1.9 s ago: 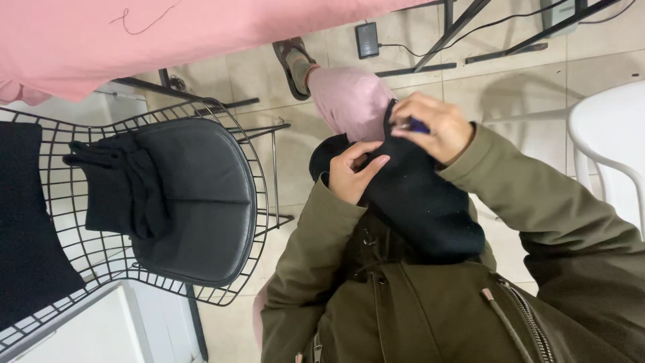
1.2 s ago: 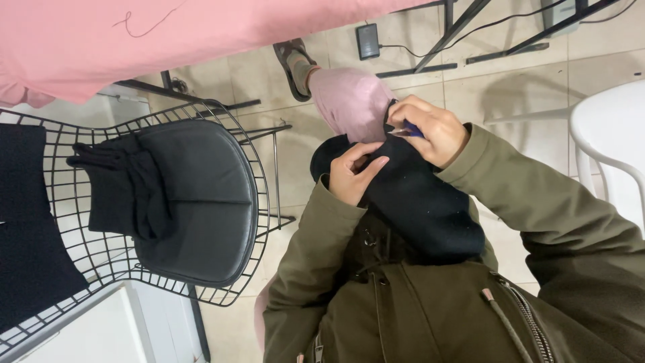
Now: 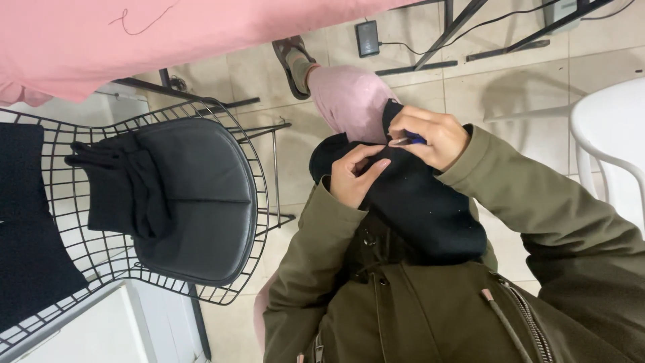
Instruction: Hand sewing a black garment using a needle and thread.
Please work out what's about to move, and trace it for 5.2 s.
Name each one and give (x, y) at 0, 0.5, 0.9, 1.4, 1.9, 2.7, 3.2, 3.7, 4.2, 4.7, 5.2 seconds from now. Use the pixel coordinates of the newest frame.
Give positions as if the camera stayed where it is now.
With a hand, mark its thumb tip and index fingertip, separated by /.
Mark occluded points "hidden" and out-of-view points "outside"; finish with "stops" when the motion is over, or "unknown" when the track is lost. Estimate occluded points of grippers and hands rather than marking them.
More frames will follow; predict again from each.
black garment: (415, 199) (416, 200) (415, 205) (418, 209) (415, 194) (411, 194) (410, 194) (416, 182) (407, 159) (417, 186) (411, 192)
blue thread snips: (411, 139) (411, 134) (404, 167) (412, 193) (402, 121) (393, 144) (389, 144) (430, 95) (438, 50) (414, 104) (439, 135)
left hand: (387, 164)/(386, 149) (387, 163)/(385, 149) (383, 156)/(385, 145) (387, 155)/(386, 145) (389, 151)/(380, 141) (366, 145)/(365, 138) (367, 145)/(362, 142) (386, 151)/(374, 130) (382, 145)/(353, 104) (400, 152)/(376, 113) (380, 141)/(384, 120)
right hand: (396, 150)/(394, 135) (413, 129)/(402, 120) (407, 169)/(385, 157) (407, 187)/(391, 180) (389, 127)/(393, 120) (391, 157)/(399, 140) (384, 154)/(394, 144) (413, 106)/(413, 98) (405, 63)/(416, 47) (388, 107)/(386, 89) (410, 144)/(412, 135)

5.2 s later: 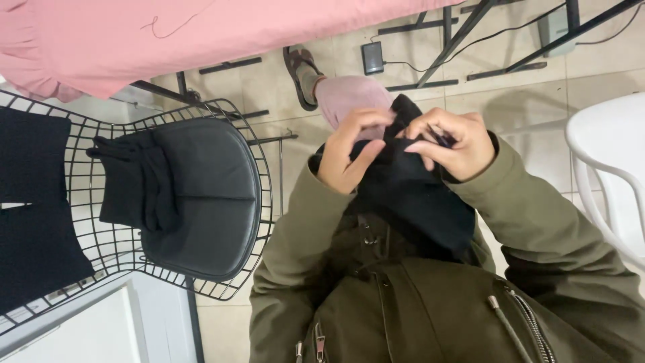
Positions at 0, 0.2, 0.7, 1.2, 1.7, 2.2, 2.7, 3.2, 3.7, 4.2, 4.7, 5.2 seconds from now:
black garment: (411, 190) (415, 192) (416, 198) (414, 200) (413, 203) (413, 205) (413, 207) (409, 207) (406, 204) (405, 199) (395, 187) (395, 187)
blue thread snips: (438, 137) (452, 144) (457, 145) (456, 152) (451, 166) (437, 170) (455, 175) (443, 173) (447, 165) (470, 105) outside outside
left hand: (382, 139)/(387, 119) (402, 164)/(393, 156) (403, 165)/(406, 150) (405, 163)/(403, 145) (402, 161)/(400, 151) (398, 165)/(396, 151) (396, 166)/(396, 150) (396, 169)/(396, 151) (396, 165)/(393, 151) (379, 155)/(375, 149) (190, 39)/(181, 21) (212, 10)/(215, 8)
right hand: (411, 145)/(413, 137) (425, 148)/(423, 141) (426, 145)/(425, 139) (418, 157)/(420, 144) (406, 163)/(411, 155) (406, 178)/(417, 152) (419, 181)/(429, 160) (410, 174)/(419, 163) (426, 170)/(434, 163) (458, 113)/(457, 97) outside (366, 5)/outside

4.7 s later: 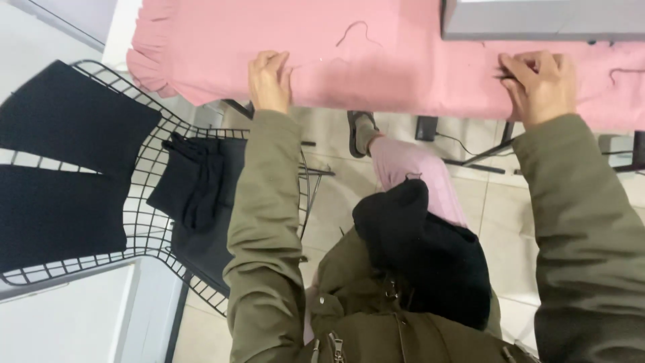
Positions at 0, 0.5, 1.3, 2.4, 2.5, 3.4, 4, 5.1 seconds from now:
needle with black thread: (270, 63) (270, 63) (276, 59) (461, 186) (462, 184) (461, 207) (457, 215) (448, 213)
left hand: (288, 72)/(287, 57) (317, 57)/(320, 55) (287, 57)/(289, 57) (425, 181)/(424, 173) (421, 180)/(420, 173) (440, 209)/(448, 195) (433, 227)/(437, 223) (432, 216)/(434, 219)
right hand: (507, 87)/(506, 66) (455, 93)/(457, 68) (439, 136)/(435, 113) (548, 187)/(560, 195) (580, 188)/(584, 193) (462, 206)/(465, 199) (466, 210)/(470, 198) (477, 215)/(459, 201)

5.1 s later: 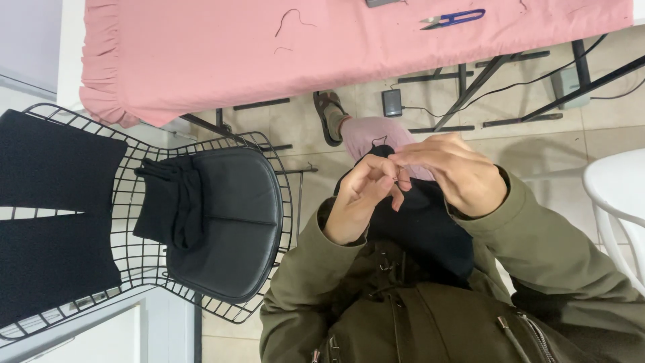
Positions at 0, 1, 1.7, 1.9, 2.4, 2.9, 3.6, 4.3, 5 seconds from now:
black garment: (418, 227) (418, 227) (418, 227) (418, 227) (418, 227) (413, 216) (418, 213) (414, 218) (413, 224)
needle with black thread: (395, 169) (401, 172) (435, 187) (443, 177) (447, 170) (450, 150) (423, 153) (420, 175) (407, 188)
left hand: (387, 177)/(391, 181) (389, 177)/(397, 176) (377, 163)/(376, 159) (389, 170)/(388, 166) (370, 166)/(371, 162) (383, 157)/(375, 150) (398, 173)/(401, 161) (395, 179)/(397, 171) (395, 188)/(401, 179)
right hand: (428, 166)/(407, 157) (423, 171)/(416, 166) (497, 176)/(497, 173) (512, 172)/(519, 161) (526, 155)/(537, 154) (466, 127)/(465, 126) (416, 166)/(413, 158) (416, 184)/(417, 175) (416, 192)/(414, 185)

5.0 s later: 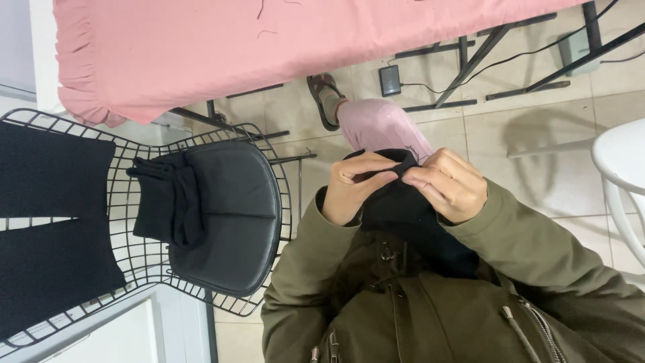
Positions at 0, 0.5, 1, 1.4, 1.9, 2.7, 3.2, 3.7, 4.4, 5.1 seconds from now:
needle with black thread: (403, 175) (430, 181) (426, 185) (422, 188) (394, 260) (414, 168) (411, 170) (408, 175) (399, 178) (524, 270)
left hand: (391, 176)/(396, 166) (389, 168)/(388, 163) (398, 182)/(393, 171) (396, 176)/(392, 166) (392, 174)/(389, 165) (402, 181)/(396, 169) (401, 181)/(396, 169) (400, 183)/(397, 170) (401, 185)/(397, 171) (400, 177)/(393, 165)
right hand: (413, 179)/(409, 172) (443, 188)/(443, 176) (544, 118)/(535, 115) (439, 181)/(442, 179) (429, 267)/(413, 259) (436, 163)/(425, 156) (430, 164)/(421, 159) (426, 170)/(415, 162) (417, 184)/(408, 172) (581, 269)/(562, 258)

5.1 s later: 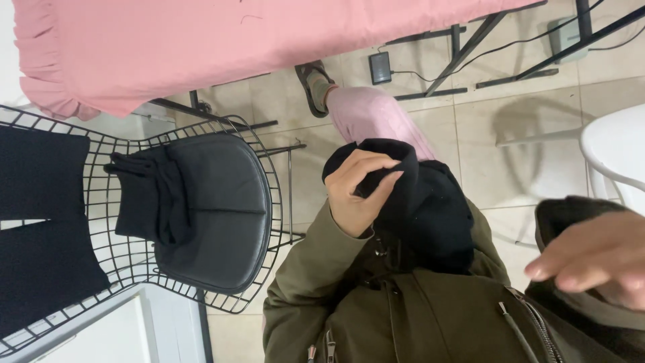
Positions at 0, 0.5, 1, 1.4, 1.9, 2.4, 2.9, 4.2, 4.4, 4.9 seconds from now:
needle with black thread: (524, 267) (417, 169) (417, 164) (415, 168) (410, 173) (407, 170) (404, 267) (422, 171) (422, 171) (416, 174)
left hand: (399, 173)/(391, 162) (402, 178)/(396, 165) (403, 179)/(397, 165) (405, 183)/(400, 169) (404, 181)/(399, 169) (404, 181)/(397, 170) (400, 175)/(391, 166) (408, 183)/(407, 168) stops
right hand: (581, 266)/(564, 256) (437, 159)/(429, 153) (435, 154)/(426, 148) (432, 158)/(422, 152) (429, 169)/(419, 161) (429, 171)/(419, 159) (451, 307)/(439, 293) (445, 169)/(433, 158) (442, 169)/(432, 158) (433, 169)/(425, 161)

